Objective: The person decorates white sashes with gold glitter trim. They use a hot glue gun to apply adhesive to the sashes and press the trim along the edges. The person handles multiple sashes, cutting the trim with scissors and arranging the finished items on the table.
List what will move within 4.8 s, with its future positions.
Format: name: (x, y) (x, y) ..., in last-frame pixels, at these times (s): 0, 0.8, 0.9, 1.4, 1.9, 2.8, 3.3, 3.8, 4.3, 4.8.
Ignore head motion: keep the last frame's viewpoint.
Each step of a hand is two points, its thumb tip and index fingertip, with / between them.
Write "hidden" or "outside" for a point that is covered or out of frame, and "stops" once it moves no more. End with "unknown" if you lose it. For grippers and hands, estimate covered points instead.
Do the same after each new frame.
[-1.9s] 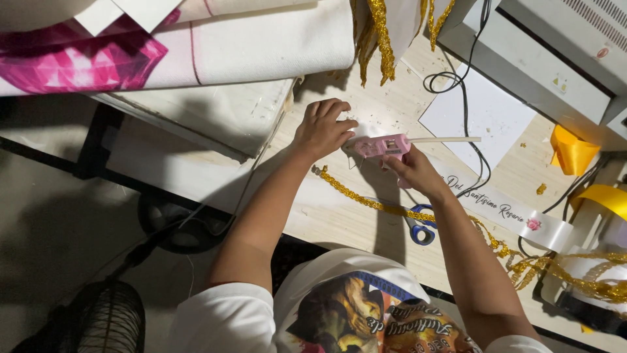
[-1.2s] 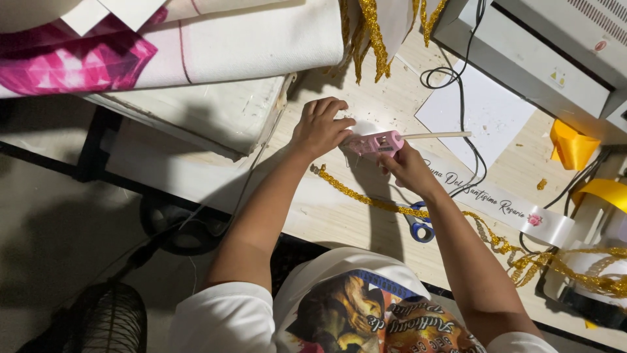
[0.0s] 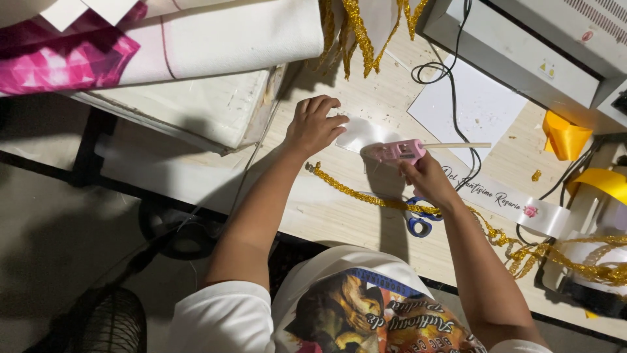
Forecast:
pink hot glue gun: (403, 152) (425, 163) (427, 165) (433, 171) (433, 181) (454, 190) (455, 193) (560, 201) (556, 148) (548, 144)
white satin sash with lettering and roses: (453, 176) (457, 182) (457, 184) (458, 178) (453, 177) (453, 177) (460, 180) (462, 176) (475, 184) (483, 181)
long gold glitter trim: (411, 207) (411, 207) (411, 207) (411, 207) (411, 207) (428, 209) (490, 228) (490, 228) (490, 228) (494, 224)
left hand: (343, 132)/(345, 122) (343, 132)/(346, 122) (343, 132)/(346, 122) (345, 130)/(347, 121) (340, 121)/(342, 113) (371, 206)/(366, 198) (407, 201)/(403, 166) (412, 198)/(401, 166) (415, 192)/(406, 162) (390, 212)/(380, 200)
right hand: (401, 164)/(403, 165) (424, 173)/(423, 175) (425, 174)/(423, 177) (431, 177)/(430, 180) (421, 189)/(429, 192) (439, 196)/(446, 193) (436, 196)/(447, 194) (527, 206)/(520, 194) (532, 153)/(535, 150) (504, 195)/(511, 193)

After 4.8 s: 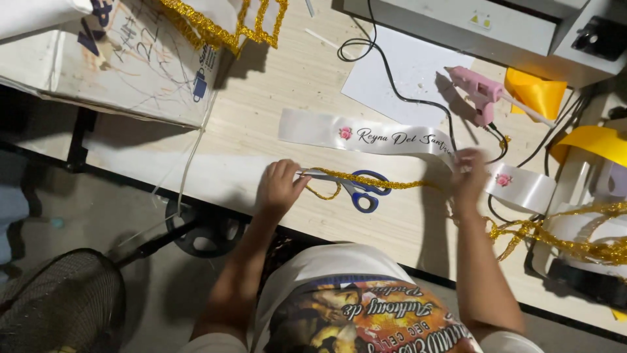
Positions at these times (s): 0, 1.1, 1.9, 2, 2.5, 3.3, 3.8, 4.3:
long gold glitter trim: (419, 183) (424, 177) (415, 174) (415, 175) (422, 175) (423, 179) (424, 175) (406, 164)
left hand: (309, 179)/(298, 168) (316, 176)/(319, 171) (309, 180)/(313, 175) (308, 179)/(310, 170) (278, 118)/(284, 113) (286, 105)/(295, 103) (292, 151)/(286, 145) (313, 178)/(314, 172)
right hand: (457, 158)/(461, 154) (383, 151)/(390, 155) (376, 166)/(371, 146) (376, 166)/(372, 146) (384, 165)/(379, 147) (384, 165)/(379, 147) (383, 158)/(386, 152) (321, 175)/(321, 164)

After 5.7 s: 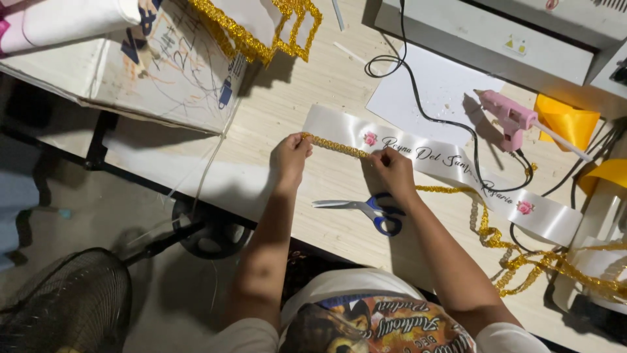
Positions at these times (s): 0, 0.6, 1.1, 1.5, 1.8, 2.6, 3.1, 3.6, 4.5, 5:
long gold glitter trim: (426, 188) (426, 187) (425, 184) (426, 184) (427, 184) (438, 186) (439, 187) (437, 191) (426, 192) (425, 193)
left hand: (311, 137)/(311, 135) (313, 135)/(303, 129) (336, 155)/(329, 135) (335, 156)/(327, 136) (334, 155)/(327, 136) (332, 153)/(330, 135) (331, 152)/(329, 136) (331, 155)/(329, 137) (329, 154)/(326, 138) (341, 168)/(342, 149)
right hand: (371, 155)/(377, 158) (370, 153)/(378, 158) (370, 152)/(378, 157) (373, 151)/(383, 157) (373, 152)/(385, 158) (379, 153)/(386, 154) (379, 152)/(388, 151) (391, 167)/(388, 155) (375, 169)/(366, 147) (374, 172)/(370, 149)

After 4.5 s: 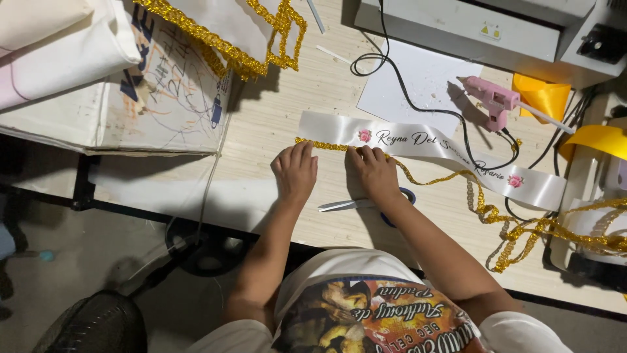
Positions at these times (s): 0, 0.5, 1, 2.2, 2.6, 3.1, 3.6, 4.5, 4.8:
left hand: (316, 158)/(311, 143) (330, 171)/(328, 152) (329, 171)/(330, 153) (329, 169)/(332, 152) (325, 169)/(328, 151) (325, 167)/(328, 152) (319, 165)/(318, 147) (317, 161)/(316, 145) (309, 146)/(306, 136)
right hand: (363, 167)/(352, 146) (363, 169)/(357, 148) (357, 171)/(354, 164) (357, 170)/(355, 160) (366, 174)/(361, 161) (342, 172)/(337, 156) (344, 171)/(344, 157) (368, 170)/(364, 153) (373, 161)/(372, 155)

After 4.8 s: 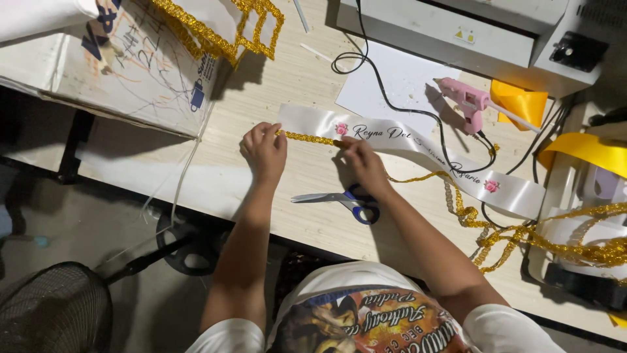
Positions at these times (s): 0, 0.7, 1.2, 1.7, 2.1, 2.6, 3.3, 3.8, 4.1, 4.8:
white satin sash with lettering and roses: (411, 137) (412, 140) (408, 142) (407, 143) (407, 144) (405, 150) (400, 155) (401, 155) (399, 154) (404, 148)
long gold glitter trim: (399, 181) (424, 173) (422, 169) (424, 170) (423, 170) (423, 172) (422, 181) (421, 189) (420, 189) (416, 179)
left hand: (284, 137)/(281, 127) (286, 137)/(275, 132) (269, 134)/(265, 130) (270, 138)/(266, 134) (270, 140)/(267, 137) (264, 131)/(264, 130) (264, 128)/(249, 113) (260, 128)/(247, 120) (248, 122)/(245, 116) (352, 162)/(354, 167)
right hand: (346, 153)/(345, 148) (379, 179)/(386, 171) (384, 182)/(386, 177) (385, 181)/(387, 177) (387, 180)/(389, 177) (389, 178)/(390, 177) (373, 177)/(381, 170) (371, 170)/(379, 163) (374, 169)/(381, 159) (368, 179)/(367, 166)

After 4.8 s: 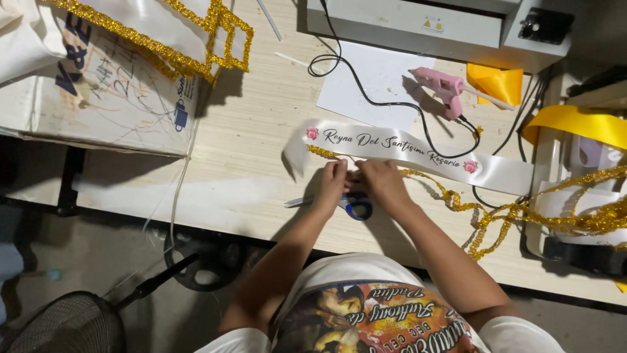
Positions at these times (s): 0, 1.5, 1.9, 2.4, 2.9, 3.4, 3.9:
long gold glitter trim: (409, 173) (427, 199) (407, 184) (399, 231) (420, 176) (409, 199) (413, 200)
left hand: (345, 162)/(347, 167) (333, 147)/(337, 148) (282, 136)/(288, 137) (305, 147)/(297, 140) (322, 156)/(318, 143) (314, 156)/(313, 147) (323, 168)/(312, 148)
right hand: (361, 178)/(360, 165) (383, 178)/(382, 171) (460, 202)/(462, 199) (276, 240)/(274, 236) (365, 186)/(366, 187) (442, 180)/(447, 172) (447, 109)/(446, 101)

